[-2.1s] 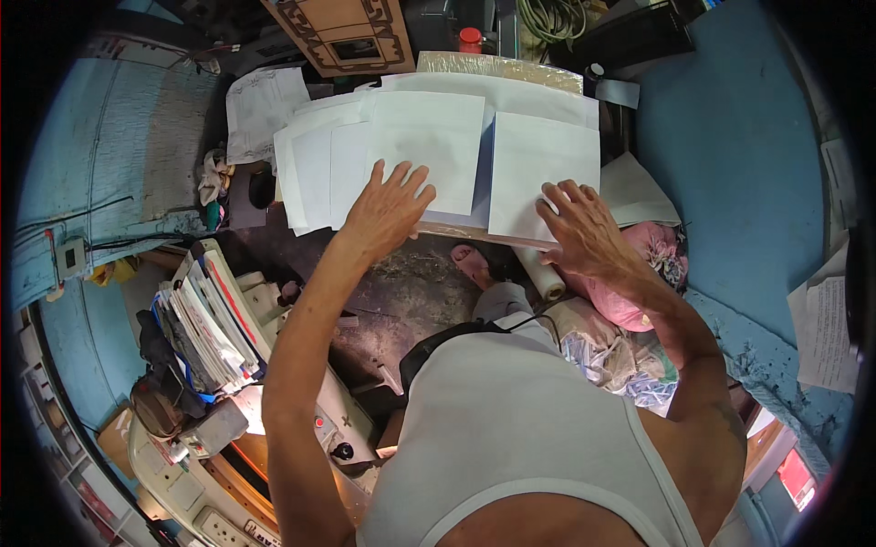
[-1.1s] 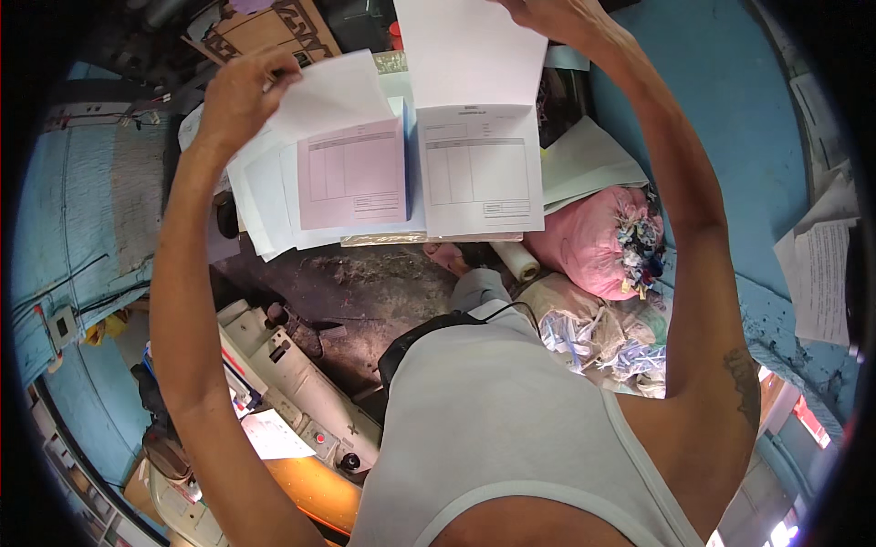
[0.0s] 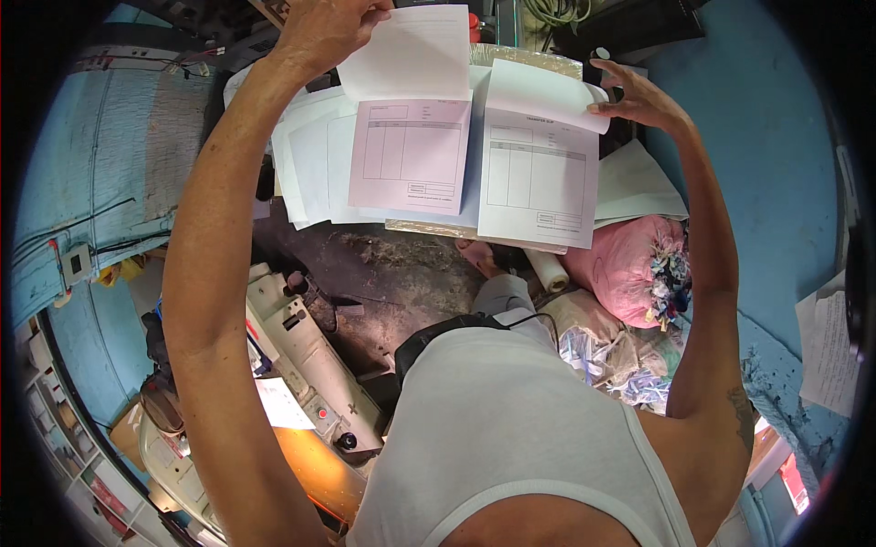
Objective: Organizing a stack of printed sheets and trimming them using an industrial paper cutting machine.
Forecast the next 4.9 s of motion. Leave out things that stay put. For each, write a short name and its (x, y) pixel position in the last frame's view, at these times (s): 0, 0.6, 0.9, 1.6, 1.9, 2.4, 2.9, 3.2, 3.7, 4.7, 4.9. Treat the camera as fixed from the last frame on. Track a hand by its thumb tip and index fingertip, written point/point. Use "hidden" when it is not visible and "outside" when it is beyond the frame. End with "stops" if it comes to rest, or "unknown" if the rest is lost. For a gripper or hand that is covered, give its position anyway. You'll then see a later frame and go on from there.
stack of blue-edged form pads: (539, 178) (538, 181) (391, 250) stops
white cover sheet of pink form pad: (408, 52) (413, 135) (522, 210) stops
left hand: (378, 13)/(371, 9) (376, 152)/(379, 136) (389, 268)/(390, 245) (409, 449)/(409, 445) (450, 469)/(454, 468) (486, 463)/(492, 462) (459, 490)/(453, 491) (465, 485)/(456, 485) (463, 483)/(457, 481) (500, 503)/(496, 502) (500, 501)/(495, 500)
right hand: (594, 111)/(594, 58) (654, 82)/(644, 38) (685, 150)/(668, 67) (378, 434)/(358, 441) (377, 477)/(372, 487) (389, 480)/(389, 490) (395, 462)/(385, 465) (413, 467)/(403, 469) (398, 455)/(391, 460) (436, 499)/(429, 503) (438, 499)/(431, 502)

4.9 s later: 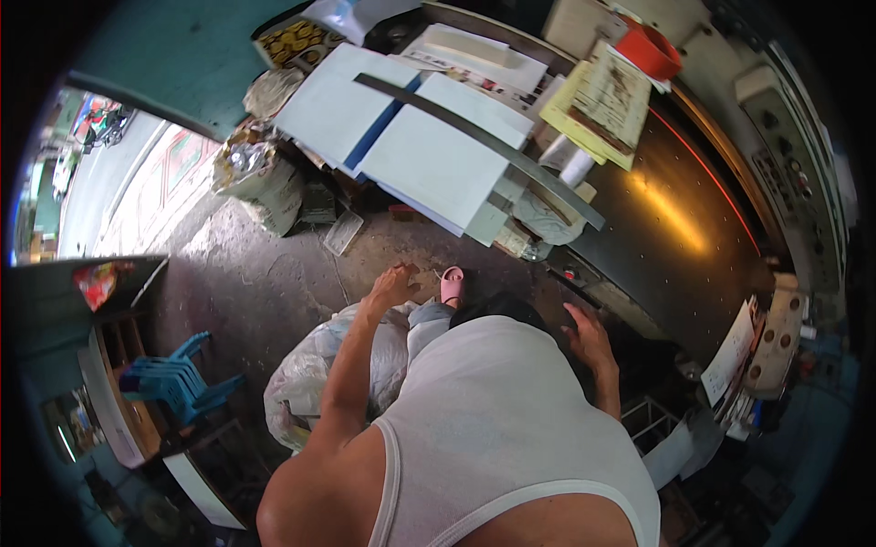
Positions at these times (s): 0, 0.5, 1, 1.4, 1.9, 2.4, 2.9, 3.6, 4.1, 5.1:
printed form with grey stripe: (487, 223) (487, 223) (487, 223) (487, 223) (482, 216) (483, 217) (489, 215) (519, 258) (640, 382) (635, 514)
left hand: (415, 287)/(415, 271) (440, 296)/(444, 281) (455, 259)/(456, 252) (401, 211)/(438, 220) (408, 197)/(439, 220) (409, 196)/(429, 209) (409, 199)/(428, 207) (398, 201)/(427, 222) (586, 324)/(591, 302) (652, 502)/(648, 499)
right hand: (567, 327)/(568, 300) (566, 372)/(577, 354) (587, 336)/(587, 328) (511, 222)/(506, 231) (485, 207)/(486, 209) (486, 208)/(487, 215) (494, 223)/(492, 224) (543, 293)/(540, 289) (630, 420)/(635, 410) (613, 536)/(611, 534)

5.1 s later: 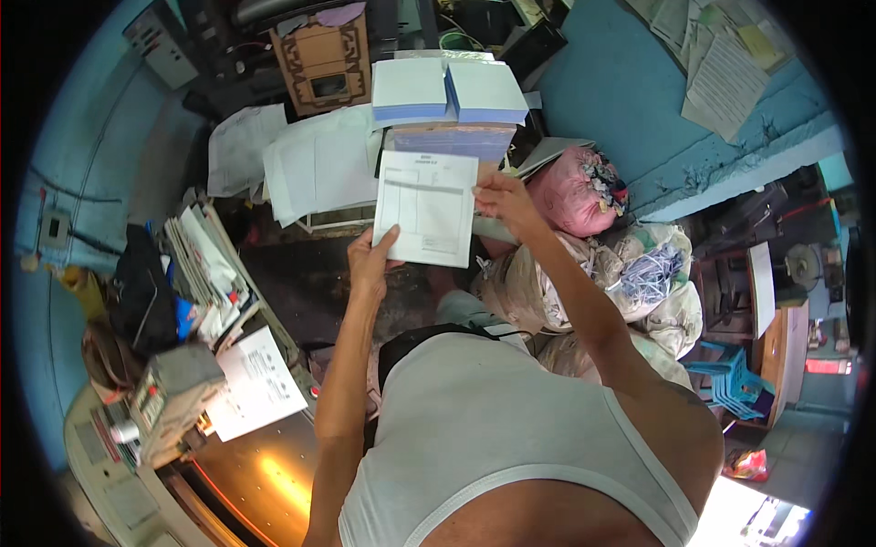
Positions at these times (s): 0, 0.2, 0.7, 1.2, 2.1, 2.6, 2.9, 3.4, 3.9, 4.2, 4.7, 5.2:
stack of blue-edged form pads: (486, 90) (486, 90) (486, 90) (474, 125) (493, 146) (463, 160) (379, 328) (347, 524) (352, 527) (347, 516) (330, 537) outside
printed form with grey stripe: (426, 208) (470, 141) (486, 102) (476, 106) (500, 123) (460, 165) (390, 375) (347, 538) (346, 546) (344, 542) outside outside
left hand: (396, 227)/(397, 227) (448, 152)/(445, 154) (469, 119)/(447, 101) (464, 126)/(460, 141) (486, 140)/(475, 144) (453, 191)/(439, 186) (394, 413)/(380, 402) outside/(359, 541) (383, 539)/outside (381, 536)/outside outside outside
right hand: (477, 189)/(475, 190) (513, 121)/(511, 122) (516, 93)/(517, 94) (501, 76)/(502, 81) (533, 105)/(530, 108) (516, 125)/(501, 112) (408, 312)/(386, 294) (329, 517)/(324, 510) (356, 516)/(317, 515) (349, 501)/(317, 503) (333, 524)/(316, 526) outside

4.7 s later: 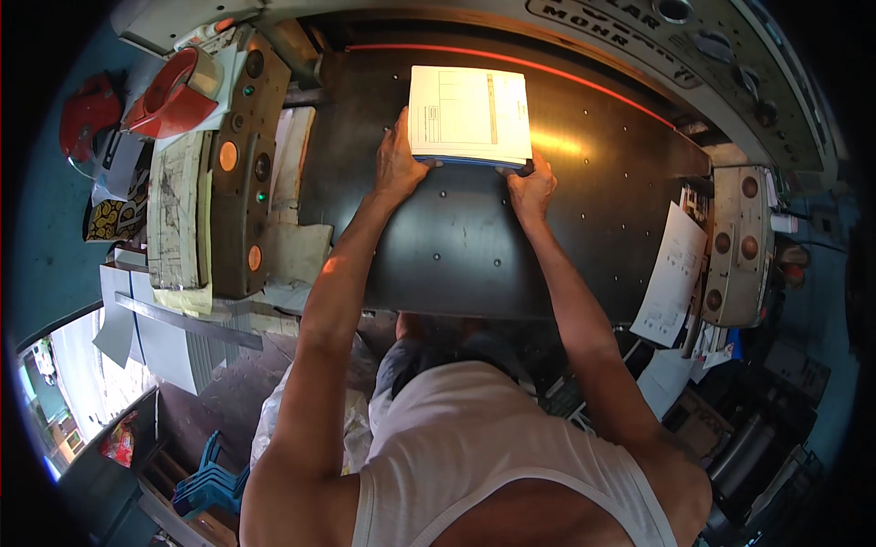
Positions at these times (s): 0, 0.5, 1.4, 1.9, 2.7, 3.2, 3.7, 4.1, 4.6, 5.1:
stack of blue-edged form pads: (471, 129) (426, 69) (404, 44) (412, 45) (409, 42) (409, 41) (405, 42) (403, 45) (398, 43) (402, 20)
printed form with grey stripe: (469, 112) (418, 52) (397, 32) (402, 32) (397, 31) (400, 30) (397, 31) (397, 33) (405, 36) (401, 29)
left hand: (438, 161)/(410, 107) (391, 92)/(355, 71) (427, 46)/(370, 43) (423, 44)/(372, 44) (427, 39)/(369, 44) (426, 38)/(369, 42) (425, 40)/(366, 44) (415, 56)/(392, 50) (393, 55)/(376, 48) (534, 358)/(544, 343)
right hand: (504, 170)/(519, 149) (458, 90)/(471, 75) (431, 52)/(450, 38) (441, 45)/(458, 44) (438, 41)/(456, 35) (438, 39)/(455, 41) (436, 41)/(454, 43) (441, 184)/(456, 160) (471, 343)/(485, 323) (566, 426)/(576, 420)

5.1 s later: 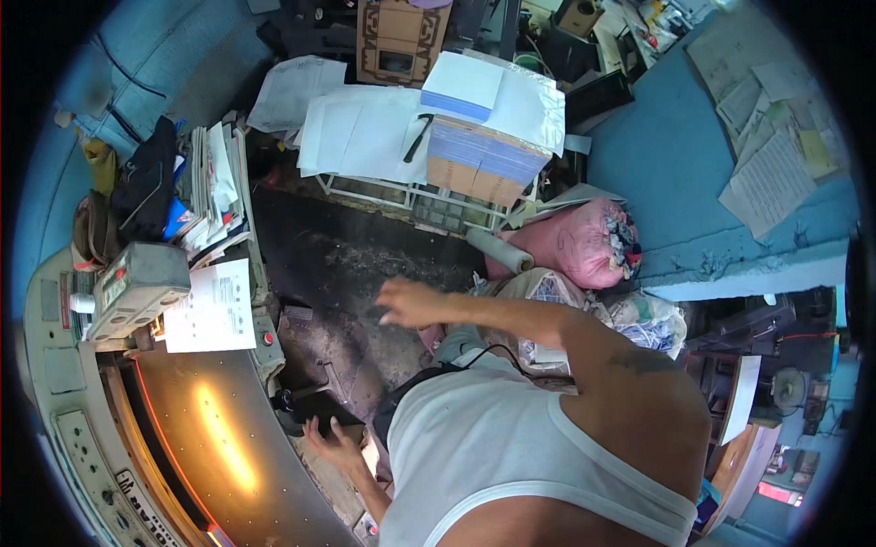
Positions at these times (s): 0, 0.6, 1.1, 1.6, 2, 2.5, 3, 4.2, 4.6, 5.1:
stack of blue-edged form pads: (219, 535) (219, 535) (219, 535) (219, 535) (234, 542) outside stops
left hand: (327, 428)/(310, 428) (378, 434)/(356, 433) (360, 506)/(347, 508) (244, 527)/(244, 533) (225, 525)/(238, 544) (243, 521)/(246, 529) (326, 509)/(319, 511) (310, 500)/(304, 501) (306, 505)/(299, 509) (256, 522)/(253, 528)
right hand: (379, 330)/(372, 312) (368, 346)/(359, 340) (315, 464)/(301, 463) (254, 468)/(240, 462) (260, 464)/(240, 456) (251, 467)/(235, 461) (245, 469)/(230, 456) (249, 469)/(233, 457) (251, 472)/(234, 460) (327, 436)/(315, 431)

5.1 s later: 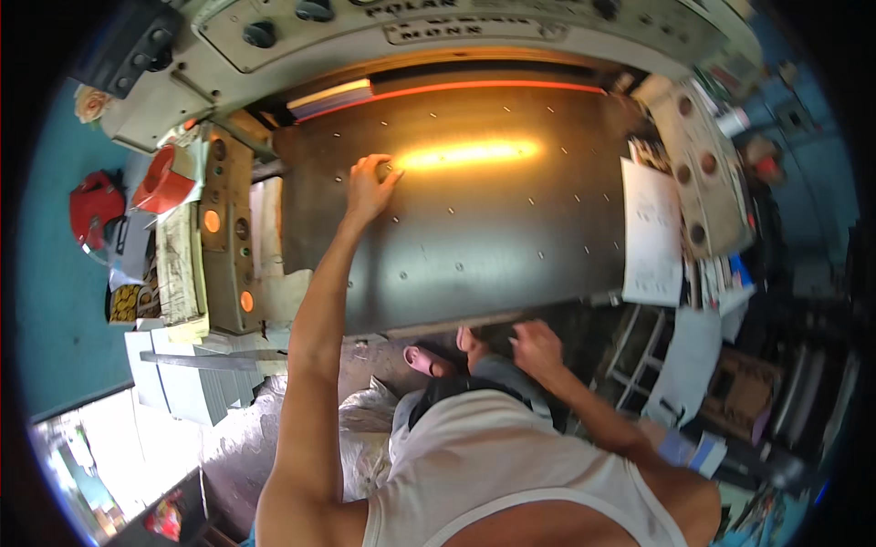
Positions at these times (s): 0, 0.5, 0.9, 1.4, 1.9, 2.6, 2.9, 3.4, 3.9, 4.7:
left hand: (397, 171)/(383, 157) (361, 99)/(335, 104) stops
right hand: (513, 336)/(522, 323) (555, 335)/(558, 314) (566, 342)/(567, 323) (564, 345)/(562, 313) (560, 343)/(562, 312) (564, 343)/(571, 316) (561, 345)/(570, 319) (581, 306)/(566, 297) (553, 309)/(566, 300) (574, 303)/(574, 297)

